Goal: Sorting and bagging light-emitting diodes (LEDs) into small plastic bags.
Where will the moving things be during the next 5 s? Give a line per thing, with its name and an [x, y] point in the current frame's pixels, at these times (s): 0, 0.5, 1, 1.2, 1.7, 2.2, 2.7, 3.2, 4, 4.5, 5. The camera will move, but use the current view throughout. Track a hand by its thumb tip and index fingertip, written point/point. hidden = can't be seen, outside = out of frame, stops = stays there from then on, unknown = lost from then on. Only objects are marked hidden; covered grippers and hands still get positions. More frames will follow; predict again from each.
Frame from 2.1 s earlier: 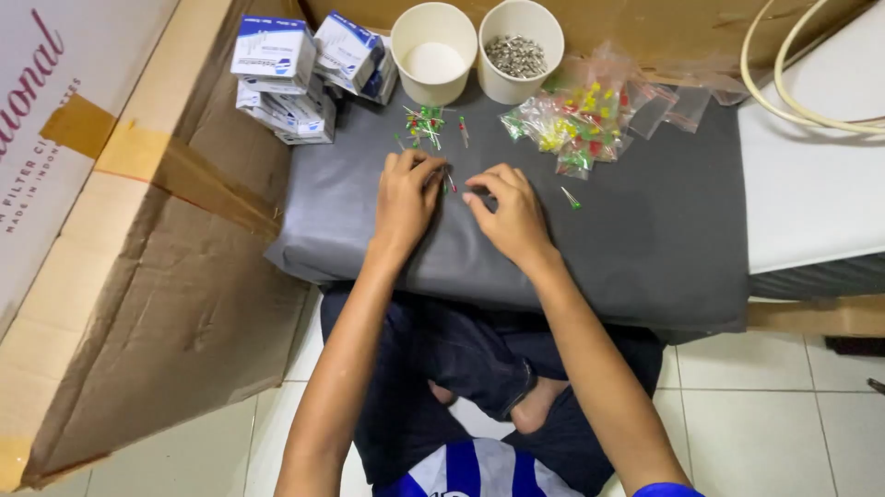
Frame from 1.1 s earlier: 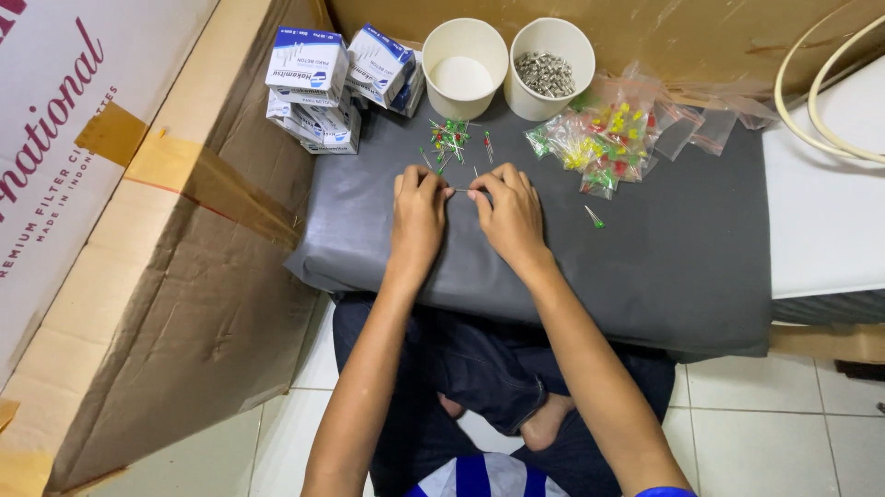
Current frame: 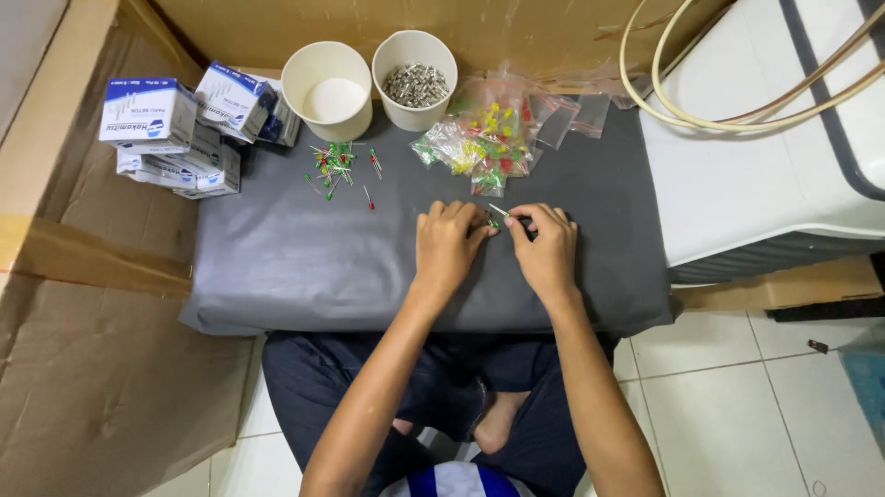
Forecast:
green LED: hidden hidden hidden hidden [287, 205] [281, 195] [287, 191] [428, 204] [490, 216] [491, 219] hidden
green LED: hidden hidden hidden hidden hidden hidden [269, 184] [405, 208] [480, 218] [482, 220] hidden
left hand: [493, 234]/[480, 225] [483, 232]/[481, 222] [449, 226]/[447, 219] [376, 218]/[375, 209] [274, 206]/[271, 184] [272, 193]/[276, 192] [269, 190]/[263, 192] [404, 222]/[401, 214] [475, 234]/[474, 221] [477, 228]/[473, 221] [369, 223]/[376, 206]
right hand: [506, 222]/[509, 217] [502, 224]/[502, 218] [488, 217]/[489, 209] [421, 224]/[420, 213] [290, 211]/[286, 195] [291, 207]/[289, 200] [294, 194]/[284, 192] [437, 204]/[428, 200] [498, 224]/[493, 212] [501, 222]/[496, 214] [419, 213]/[412, 200]

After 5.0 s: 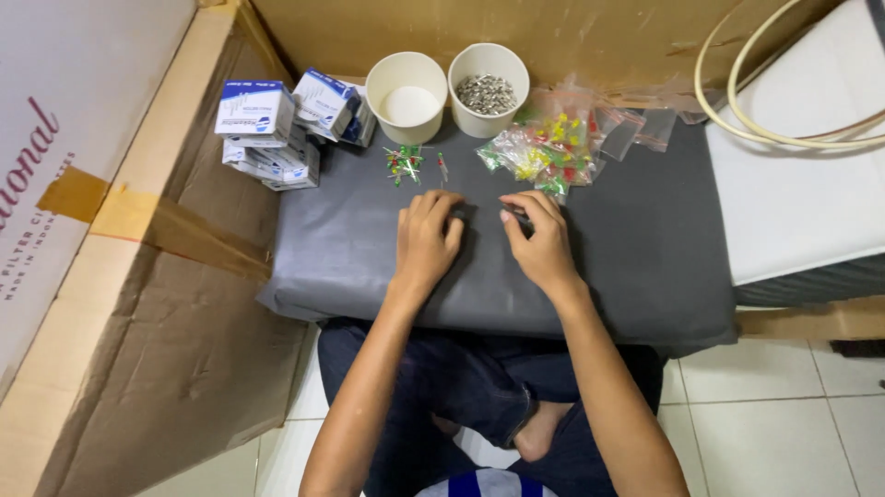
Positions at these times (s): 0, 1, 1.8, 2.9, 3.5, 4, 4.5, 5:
green LED: hidden [405, 176] [560, 207] [557, 227] [557, 227] hidden hidden hidden
green LED: hidden [384, 176] [523, 209] [541, 227] [541, 227] hidden hidden hidden
left hand: [455, 219]/[463, 204] [377, 176]/[374, 179] [516, 215]/[509, 217] [543, 232]/[541, 224] [527, 217]/[526, 212] [382, 188]/[380, 175] [382, 189]/[375, 167] [375, 181]/[375, 166]
right hand: [503, 214]/[500, 201] [401, 175]/[402, 172] [568, 222]/[569, 211] [576, 237]/[576, 224] [571, 221]/[569, 205] [426, 188]/[415, 169] [403, 179]/[403, 174] [405, 172]/[403, 169]

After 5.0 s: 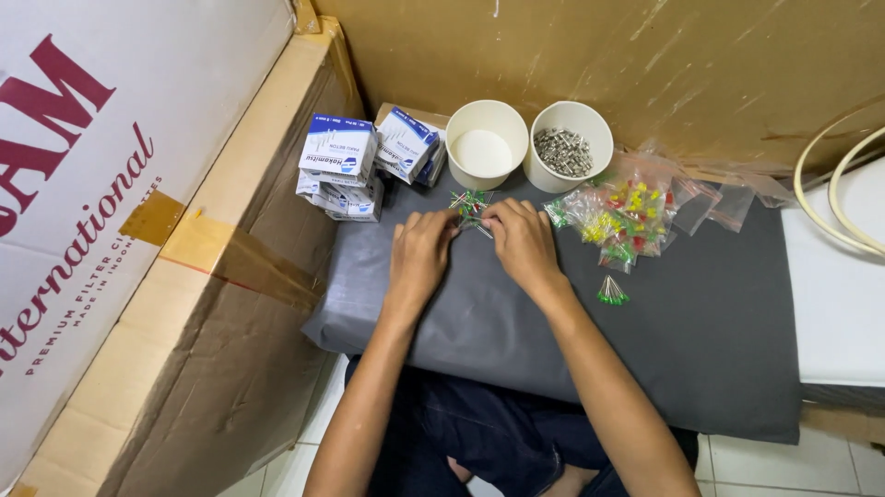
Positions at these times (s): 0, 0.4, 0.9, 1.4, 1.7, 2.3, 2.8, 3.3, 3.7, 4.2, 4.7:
green LED: hidden hidden [497, 238] [645, 282] [659, 310] [659, 315] [642, 310] [642, 310] hidden hidden hidden
green LED: hidden hidden [464, 232] [589, 292] [601, 298] [625, 309] [622, 308] [622, 308] hidden hidden hidden
left hand: [458, 232]/[461, 217] [461, 236]/[460, 215] [458, 229]/[459, 216] [581, 293]/[585, 284] [609, 307]/[611, 298] [612, 322]/[619, 308] [614, 318]/[614, 306] [609, 311]/[611, 301] [508, 271]/[510, 263] [456, 227]/[448, 210] [449, 218]/[446, 217]
right hand: [485, 223]/[484, 220] [497, 225]/[488, 220] [511, 243]/[506, 240] [656, 289]/[652, 286] [679, 307]/[673, 303] [667, 328]/[668, 316] [659, 323]/[659, 305] [652, 307]/[652, 294] [539, 273]/[538, 261] [474, 225]/[485, 214] [471, 225]/[478, 215]

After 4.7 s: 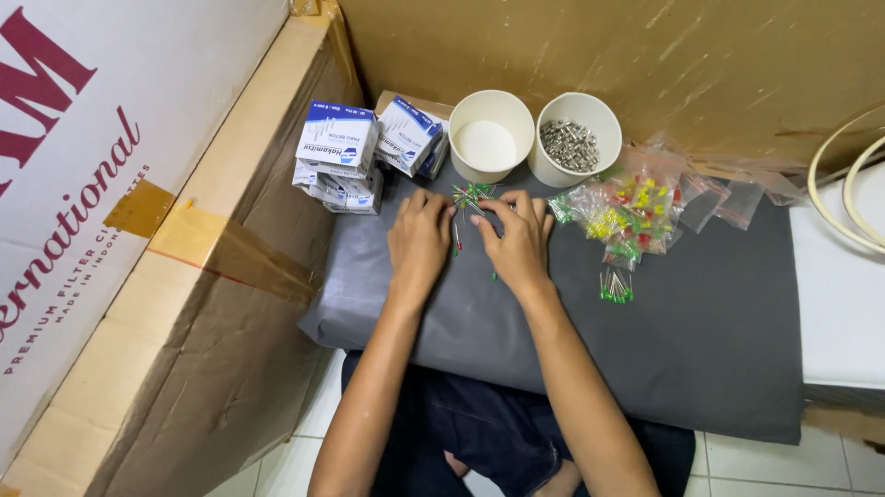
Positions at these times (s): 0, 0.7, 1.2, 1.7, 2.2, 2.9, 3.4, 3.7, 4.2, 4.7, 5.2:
small clear zip bag: [702, 203] [702, 203] [702, 203] [702, 203] [702, 203] [702, 203] [707, 208] [702, 213] [706, 235] [628, 241] [625, 251]
green LED: hidden [488, 210] [577, 262] [672, 321] [657, 306] hidden hidden hidden hidden hidden hidden
green LED: hidden [459, 210] [558, 266] [623, 303] [636, 300] hidden hidden hidden hidden hidden hidden
left hand: [451, 213]/[448, 212] [452, 213]/[451, 214] [543, 275]/[550, 271] [607, 307]/[611, 305] [629, 308]/[625, 301] [735, 261]/[763, 240] [743, 240]/[755, 224] [719, 236]/[736, 207] [762, 248]/[777, 220] [639, 246]/[643, 247] [656, 273]/[661, 264]
right hand: [474, 220]/[482, 210] [491, 213]/[492, 215] [591, 270]/[584, 264] [691, 319]/[680, 314] [685, 312]/[676, 297] [768, 260]/[763, 229] [769, 249]/[765, 216] [760, 242]/[771, 207] [759, 251]/[765, 242] [694, 267]/[706, 254] [667, 279]/[670, 272]

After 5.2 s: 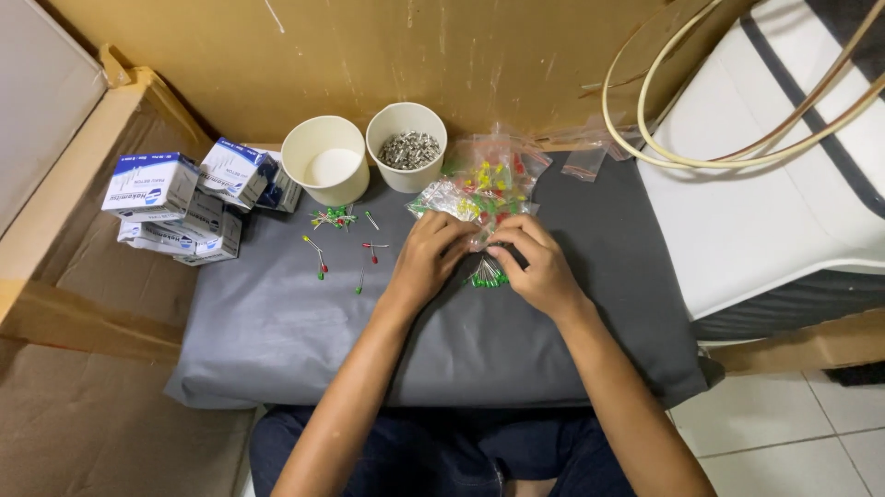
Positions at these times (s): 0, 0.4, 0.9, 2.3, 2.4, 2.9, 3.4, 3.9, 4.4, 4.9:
small clear zip bag: [480, 239] [490, 239] [486, 245] [480, 240] [481, 240] [473, 211] [477, 219] [476, 221] [481, 231] [482, 232]
green LED: hidden hidden hidden hidden hidden hidden [493, 272] [487, 265] [492, 222] [497, 214]
left hand: [478, 245]/[477, 234] [497, 258]/[499, 230] [496, 254]/[502, 233] [476, 253]/[475, 226] [474, 248]/[475, 224] [464, 225]/[467, 196] [469, 228]/[472, 202] [467, 230]/[469, 203] [470, 237]/[473, 212] [473, 240]/[475, 211]
right hand: [488, 248]/[486, 240] [504, 245]/[495, 242] [510, 255]/[497, 250] [492, 252]/[470, 249] [494, 254]/[467, 238] [518, 270]/[511, 258] [502, 273]/[506, 271] [497, 258]/[490, 257] [505, 216]/[490, 219] [506, 212]/[502, 207]

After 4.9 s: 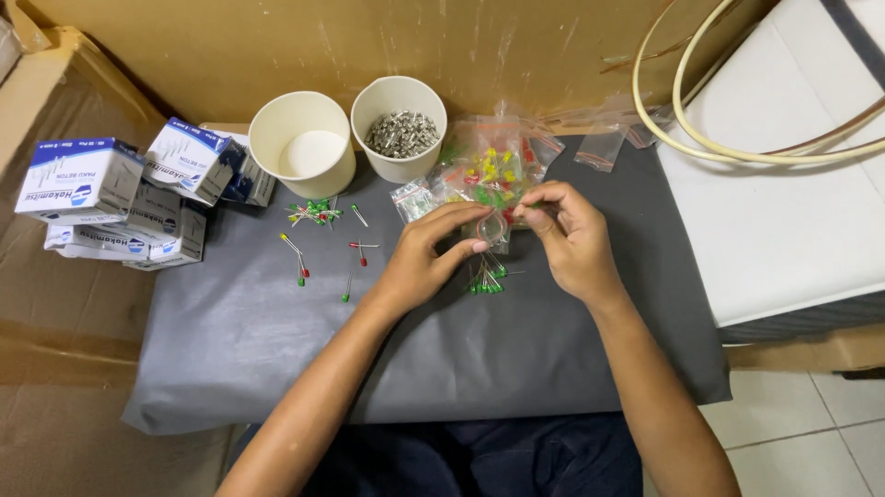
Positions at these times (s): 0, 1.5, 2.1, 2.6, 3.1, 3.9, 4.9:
green LED: [505, 272] [497, 275] [529, 209] [503, 219] [491, 230] hidden hidden
left hand: [487, 243]/[490, 209] [472, 233]/[477, 203] [481, 244]/[484, 213] [482, 249]/[486, 216] [482, 251]/[488, 218] [474, 235]/[479, 205] [475, 237]/[478, 205]
right hand: [526, 211]/[521, 204] [504, 273]/[509, 274] [524, 215]/[524, 202] [506, 229]/[512, 218] [503, 228]/[504, 220] [502, 268]/[503, 251] [518, 258]/[513, 251]

